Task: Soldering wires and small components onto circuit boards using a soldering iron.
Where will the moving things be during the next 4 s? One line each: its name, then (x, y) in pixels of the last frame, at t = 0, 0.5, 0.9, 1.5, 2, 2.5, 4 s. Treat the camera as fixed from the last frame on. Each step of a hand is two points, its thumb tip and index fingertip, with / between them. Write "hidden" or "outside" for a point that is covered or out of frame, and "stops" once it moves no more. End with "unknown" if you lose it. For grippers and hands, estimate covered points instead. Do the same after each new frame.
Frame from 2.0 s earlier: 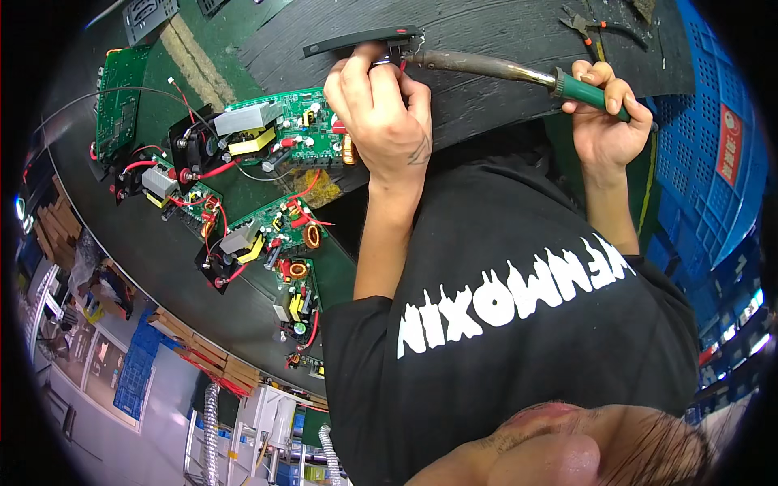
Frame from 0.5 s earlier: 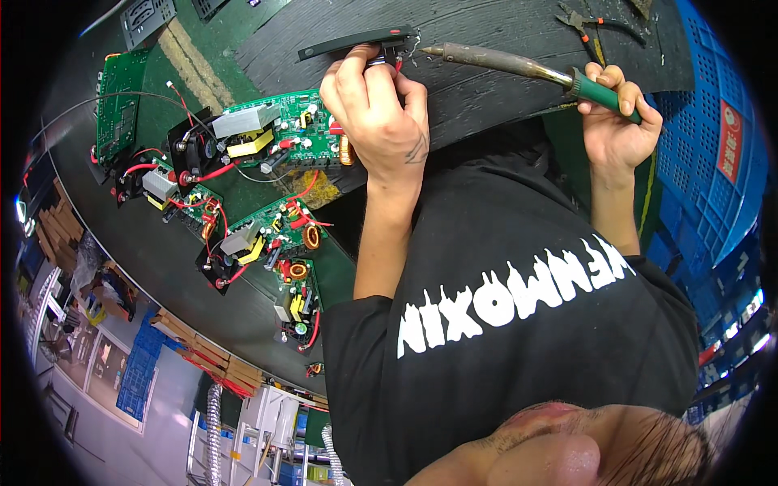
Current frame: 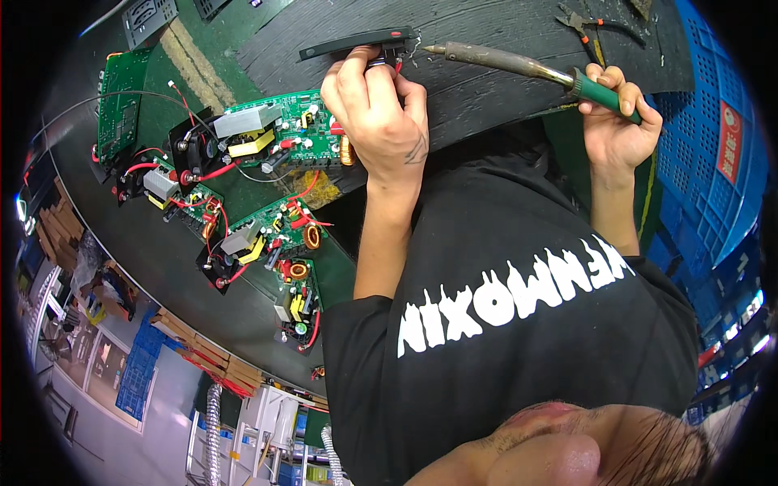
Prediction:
soldering iron with green handle: hidden (566, 71) (582, 26) (580, 7) outside hidden outside
green circuit board with red wires: (277, 131) (258, 136) (233, 184) (212, 326) (274, 390) (276, 367) (251, 427)
black socket end panel: (354, 48) (350, 49) (309, 66) (243, 366) (247, 416) (242, 344) hidden

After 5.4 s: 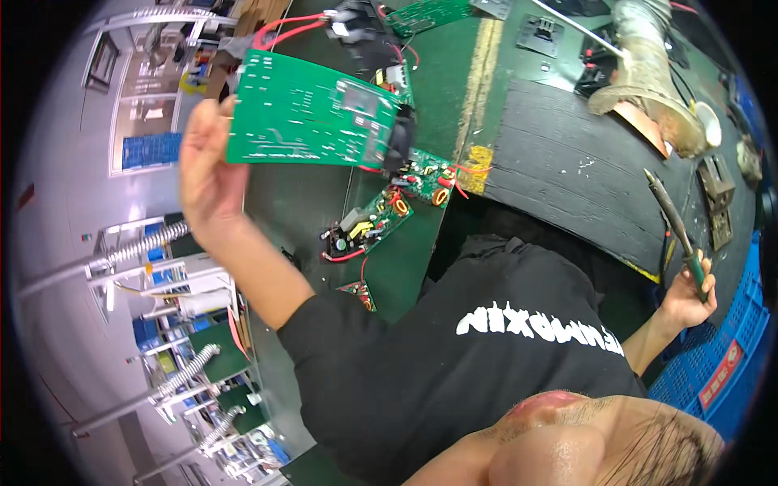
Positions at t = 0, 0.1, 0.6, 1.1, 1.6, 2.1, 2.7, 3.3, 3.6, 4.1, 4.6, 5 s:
soldering iron with green handle: (681, 233) (678, 227) (668, 208) (659, 179) (666, 215) (676, 252) (682, 271) (681, 277) (679, 272) (668, 263) (661, 244) (648, 237)
green circuit board with red wires: (316, 115) (266, 122) (285, 168) (302, 251) stops
black socket end panel: (362, 30) (299, 51) (303, 131) (305, 153) stops
green circuit board with red wires: (425, 176) (425, 176) (425, 176) (416, 173) (423, 172) (481, 142) stops
black socket end panel: (539, 34) (539, 34) (539, 34) (539, 34) (539, 34) (539, 34) (522, 51) (573, 117) stops
silver solder wire: hidden hidden hidden hidden hidden hidden outside outside outside outside (413, 43) (413, 43)
left hand: (226, 123)/(213, 138) (201, 136)/(187, 155) (306, 167)/(298, 172) (389, 160)/(390, 140) (407, 160)/(412, 144) (493, 110)/(486, 98) (523, 45)/(517, 34) (569, 145)/(581, 136) (567, 147)/(586, 135) (376, 60)/(382, 61) (364, 101)/(364, 97) (370, 108)/(364, 98)
right hand: (711, 291)/(703, 295) (709, 284)/(702, 287) (706, 271)/(697, 275) (706, 233)/(697, 237) (707, 272)/(697, 274) (705, 309)/(695, 312) (706, 327)/(695, 330) (705, 335)/(695, 338) (701, 332)/(691, 335) (694, 325)/(685, 328) (694, 307)/(684, 310) (687, 294)/(676, 298)

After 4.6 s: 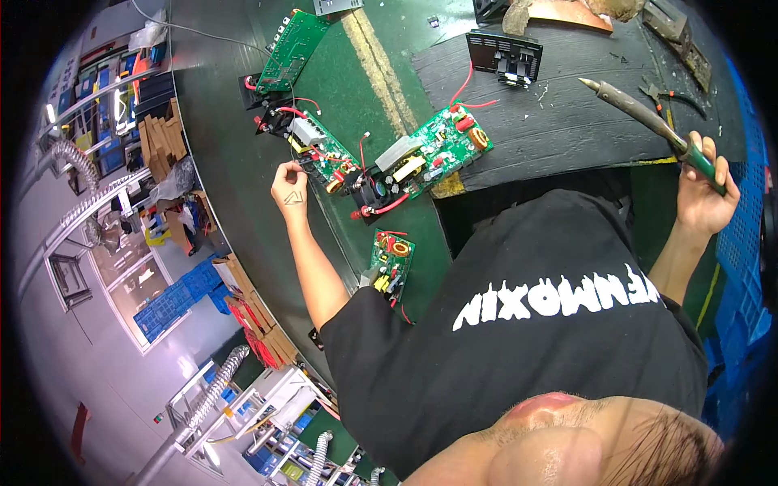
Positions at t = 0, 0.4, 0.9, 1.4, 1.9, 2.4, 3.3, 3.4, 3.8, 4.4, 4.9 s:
soldering iron with green handle: (663, 129) (647, 131) (639, 132) (650, 145) (655, 140) (626, 134) (618, 128) (618, 128) (618, 128) (616, 127) (624, 130)
silver solder wire: (289, 109) (292, 105) (378, 117) (517, 60) (474, 43) (467, 54) (456, 62) stops
left hand: (300, 170)/(298, 167) (310, 171)/(300, 166) (297, 198)/(289, 183) (503, 127)/(504, 118) (517, 110)/(512, 106) (514, 104)/(510, 104) (516, 108)/(511, 107) (517, 108)/(511, 107) (516, 108)/(511, 106) stops
right hand: (726, 176)/(719, 186) (714, 169)/(706, 180) (712, 164)/(680, 146) (716, 172)/(690, 164) (706, 159)/(691, 154) (688, 151)/(670, 148) (678, 143)/(661, 142) (677, 143)/(660, 142) (677, 143)/(660, 142) (677, 143)/(659, 141) (683, 147)/(667, 147)

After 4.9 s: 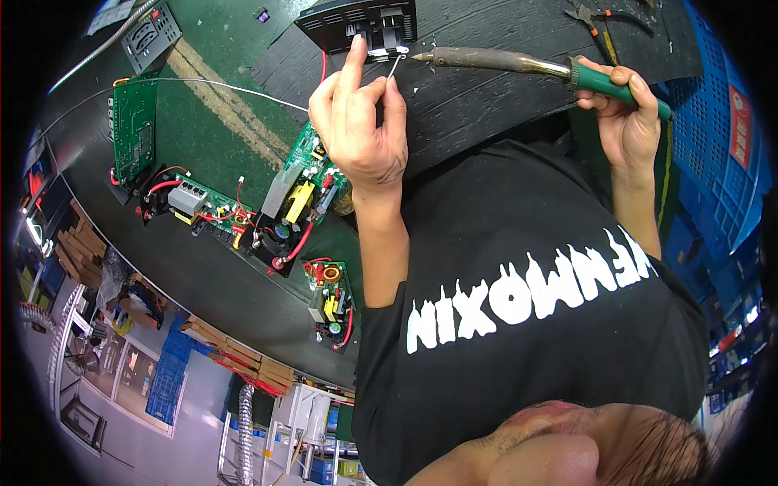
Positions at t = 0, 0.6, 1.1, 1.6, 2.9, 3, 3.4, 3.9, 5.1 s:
soldering iron with green handle: (550, 68) (551, 62) (548, 62) hidden (552, 55) (556, 55) (563, 55) stops
green circuit board with red wires: (298, 192) (298, 192) (298, 192) (298, 192) (298, 192) (298, 192) (298, 192) (297, 194) (322, 196)
silver solder wire: (267, 96) (268, 93) (269, 99) hidden (253, 92) (245, 92) (179, 117) (203, 111) (203, 111)

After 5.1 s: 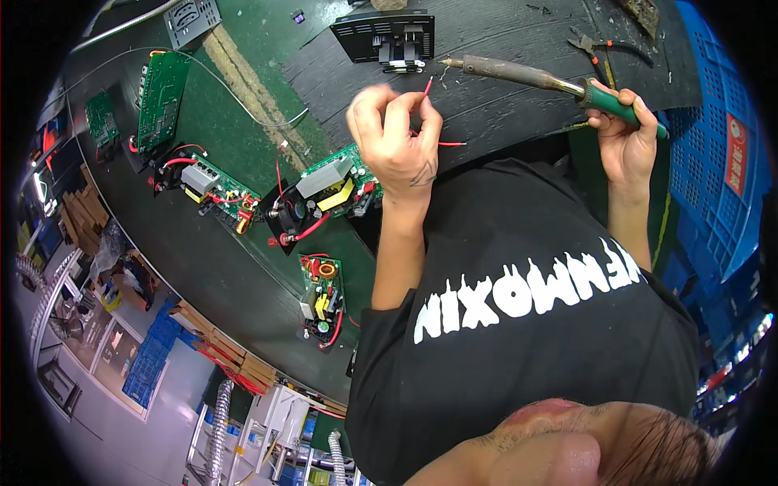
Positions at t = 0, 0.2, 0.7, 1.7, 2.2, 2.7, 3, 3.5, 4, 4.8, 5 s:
soldering iron with green handle: (564, 86) (559, 87) (549, 88) (538, 88) (537, 88) (536, 88) (539, 89) (544, 91) (546, 90) stops
right hand: (637, 101)/(622, 100) (635, 103)/(617, 101) (626, 101)/(605, 99) (616, 97)/(594, 94) unknown

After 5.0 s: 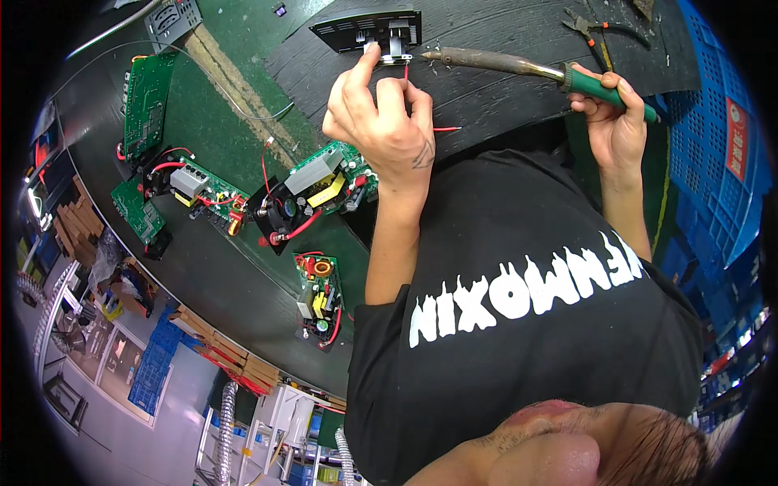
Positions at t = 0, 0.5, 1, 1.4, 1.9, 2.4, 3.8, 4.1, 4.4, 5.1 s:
left hand: (408, 88)/(404, 92) (405, 91)/(402, 90) (426, 147)/(430, 125) (425, 132)/(428, 117) (416, 83)/(409, 71) (406, 69)/(403, 63) (416, 83)/(411, 82) stops

